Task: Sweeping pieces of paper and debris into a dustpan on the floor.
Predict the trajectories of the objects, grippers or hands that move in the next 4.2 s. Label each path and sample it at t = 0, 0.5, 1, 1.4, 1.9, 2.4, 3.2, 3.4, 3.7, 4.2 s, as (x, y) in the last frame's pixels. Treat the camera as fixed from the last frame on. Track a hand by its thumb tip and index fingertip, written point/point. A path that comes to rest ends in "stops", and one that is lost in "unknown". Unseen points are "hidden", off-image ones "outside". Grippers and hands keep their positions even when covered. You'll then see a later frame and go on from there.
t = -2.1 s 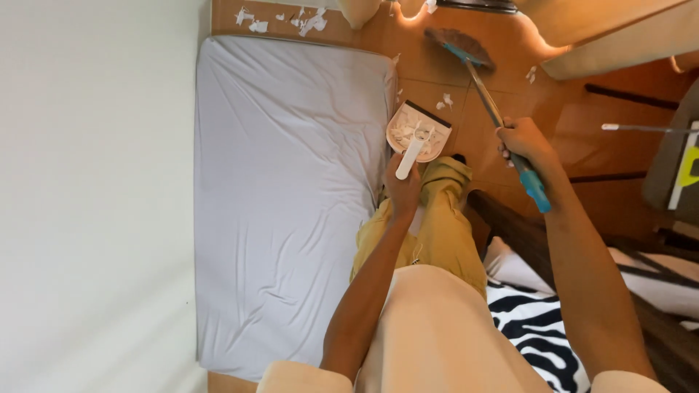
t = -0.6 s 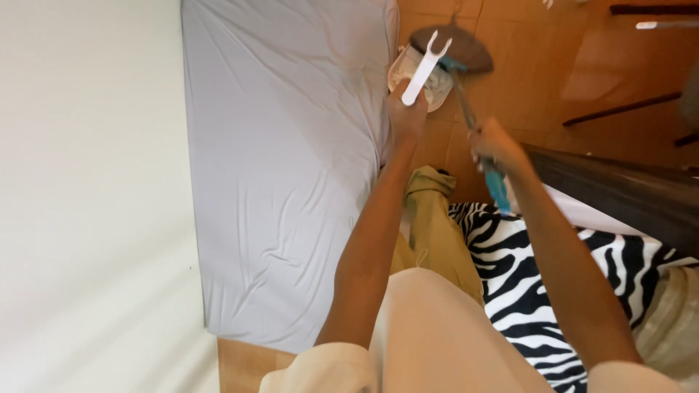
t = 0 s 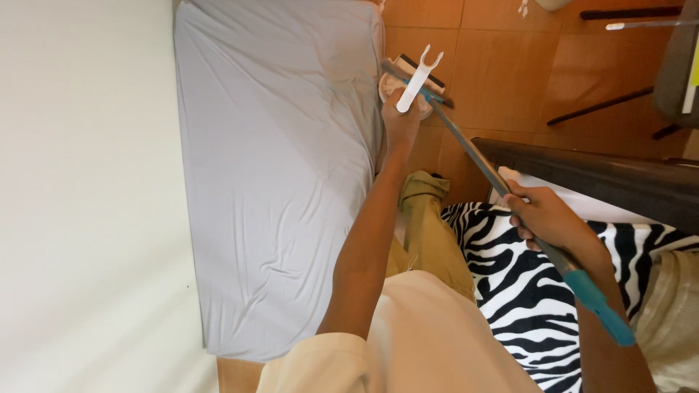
broom with teal grip: (470, 151) (486, 136) (472, 43) (445, 61) (472, 47) (452, 118) (445, 115) (449, 149) (480, 125) (461, 116)
white long-handled dustpan: (411, 90) (410, 92) (409, 102) (402, 96) (409, 102) (406, 100) (406, 108) (402, 115) (405, 112) (410, 111)
left hand: (414, 94)/(415, 98) (405, 99)/(406, 101) (414, 122)/(413, 127) (408, 135)/(409, 138) (415, 132)/(416, 133) (413, 127)/(409, 122) (415, 136)/(414, 139) (421, 137)/(421, 139) (417, 135)/(417, 140) (418, 131)/(416, 136)
right hand: (505, 198)/(495, 200) (527, 180)/(518, 169) (482, 70)/(484, 82) (454, 102)/(457, 90) (480, 88)/(482, 88) (474, 164)/(476, 156) (453, 155)/(457, 155) (468, 181)/(469, 181) (516, 180)/(512, 165) (466, 136)/(464, 139)

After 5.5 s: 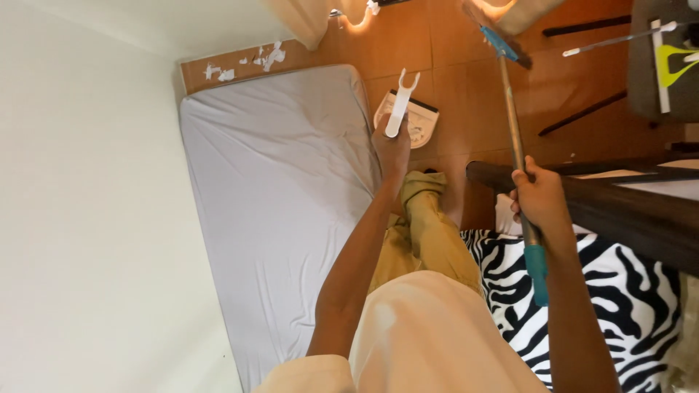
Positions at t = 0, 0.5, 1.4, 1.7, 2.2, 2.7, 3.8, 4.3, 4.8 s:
broom with teal grip: (513, 122) (537, 95) (592, 65) (602, 62) (556, 81) (602, 75) (568, 81) (499, 81) (535, 76)
white long-handled dustpan: (406, 118) (454, 37) outside outside outside outside outside outside outside
left hand: (405, 113)/(404, 121) (470, 31)/(463, 45) outside outside outside outside outside outside outside/(461, 1)
right hand: (516, 174)/(526, 156) (532, 148)/(543, 135) (561, 85)/(567, 89) (579, 79)/(577, 86) (527, 109)/(537, 109) (582, 106)/(581, 109) (557, 106)/(554, 108) (470, 112)/(467, 116) (536, 135)/(540, 132)

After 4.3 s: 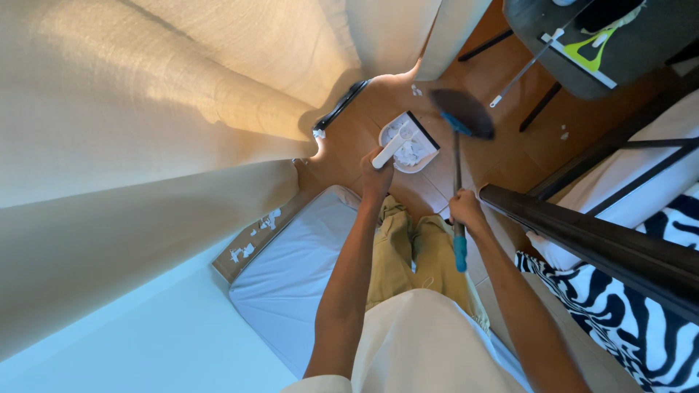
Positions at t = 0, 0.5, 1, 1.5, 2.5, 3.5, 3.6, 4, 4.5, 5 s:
broom with teal grip: (458, 164) (487, 189) (449, 181) (483, 192) (438, 179) (333, 127) (322, 129) (310, 127) (309, 121) (311, 117)
white long-handled dustpan: (407, 143) (406, 148) (405, 147) (401, 145) (391, 151) (318, 141) (314, 144) (312, 141) (319, 138) (317, 137)
left hand: (391, 156)/(390, 160) (391, 157)/(390, 161) (390, 157)/(388, 163) (391, 156)/(389, 160) (396, 152)/(388, 156) (285, 116)/(278, 108) (280, 118)/(274, 110) (275, 111)/(273, 102) (280, 105)/(269, 89) (272, 101)/(268, 93)
right hand: (452, 200)/(453, 204) (523, 244)/(523, 226) (451, 210)/(453, 214) (510, 241)/(508, 232) (454, 189)/(453, 194) (322, 121)/(313, 114) (315, 125)/(302, 115) (304, 121)/(296, 114) (299, 113)/(296, 102) (302, 103)/(296, 94)

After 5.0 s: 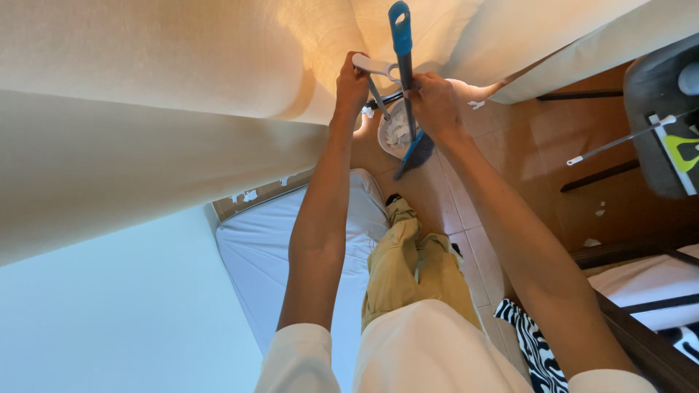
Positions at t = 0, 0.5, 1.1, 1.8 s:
left hand: (366, 69)/(366, 59) (367, 70)/(366, 57) (373, 80)/(357, 49) (383, 126)/(369, 114)
right hand: (410, 89)/(407, 77) (404, 92)/(405, 81) (398, 98)/(405, 69) (443, 117)/(464, 87)

